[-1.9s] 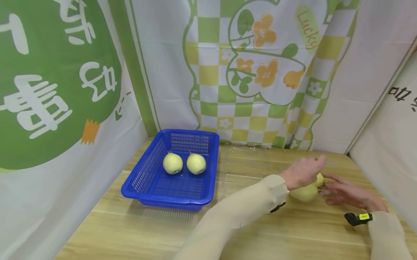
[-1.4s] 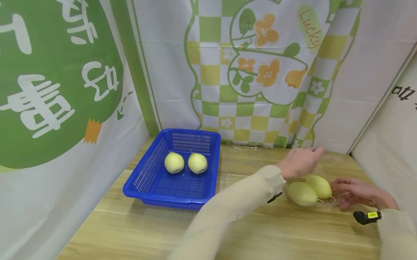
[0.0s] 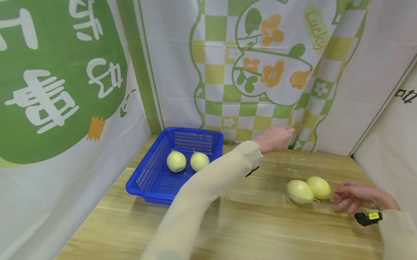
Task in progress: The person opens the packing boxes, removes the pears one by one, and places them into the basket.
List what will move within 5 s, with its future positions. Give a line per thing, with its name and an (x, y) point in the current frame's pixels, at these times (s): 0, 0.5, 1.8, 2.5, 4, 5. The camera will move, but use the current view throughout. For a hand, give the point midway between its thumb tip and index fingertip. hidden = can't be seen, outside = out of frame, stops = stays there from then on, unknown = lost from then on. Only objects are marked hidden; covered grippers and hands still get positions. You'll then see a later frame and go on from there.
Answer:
left hand: (281, 137) (269, 135) (212, 136) (182, 136) (148, 141) (152, 144)
right hand: (325, 191) (324, 189) (325, 181) (318, 178) (296, 176) (281, 187)

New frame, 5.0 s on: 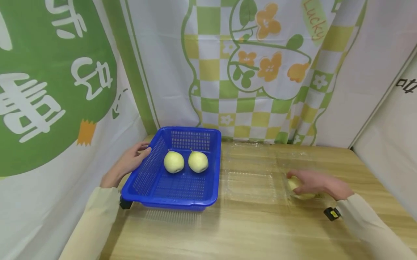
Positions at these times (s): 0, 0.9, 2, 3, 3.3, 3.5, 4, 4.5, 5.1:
pale yellow pear: (300, 188) (301, 187) (301, 174) (287, 162) (275, 158) (268, 154) (254, 150) (224, 145) (205, 148)
right hand: (281, 184) (281, 185) (282, 169) (265, 156) (254, 153) (248, 151) (233, 147) (207, 143) (187, 146)

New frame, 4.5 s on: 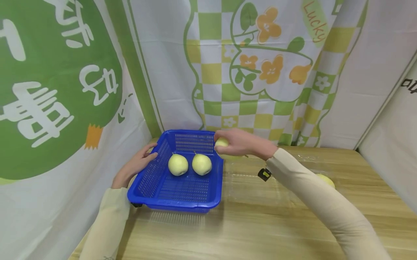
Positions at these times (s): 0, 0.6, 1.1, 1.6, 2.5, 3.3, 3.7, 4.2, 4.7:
pale yellow pear: (227, 147) (208, 150) (190, 155) (178, 164) (170, 181) stops
right hand: (209, 146) (191, 148) (174, 155) (160, 163) (153, 181) (157, 179) (161, 171) (168, 159) (177, 153)

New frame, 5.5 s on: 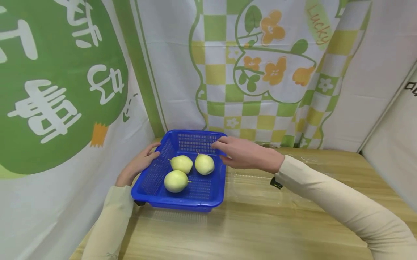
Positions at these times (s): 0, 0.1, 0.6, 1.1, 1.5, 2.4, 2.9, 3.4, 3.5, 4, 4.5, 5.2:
pale yellow pear: (324, 187) (324, 187) (324, 187) (324, 187) (324, 187) (324, 187) (323, 188) (320, 190) (320, 191) (319, 191) (322, 192) (310, 176)
right hand: (211, 152) (216, 152) (237, 154) (265, 155) (278, 159) (300, 179) (303, 182) (300, 185) (299, 185) (298, 189) (299, 188) (285, 174)

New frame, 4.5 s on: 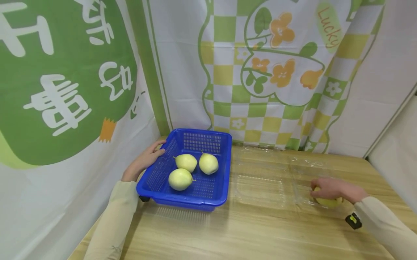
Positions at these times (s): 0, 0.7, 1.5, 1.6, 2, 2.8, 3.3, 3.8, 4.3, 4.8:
pale yellow pear: (327, 196) (316, 179) (269, 162) (265, 162) (251, 160) (226, 162) (211, 163) (203, 168) (200, 172) (201, 177)
right hand: (303, 191) (290, 176) (248, 163) (244, 163) (231, 163) (206, 163) (193, 166) (186, 171) (185, 175) (190, 179)

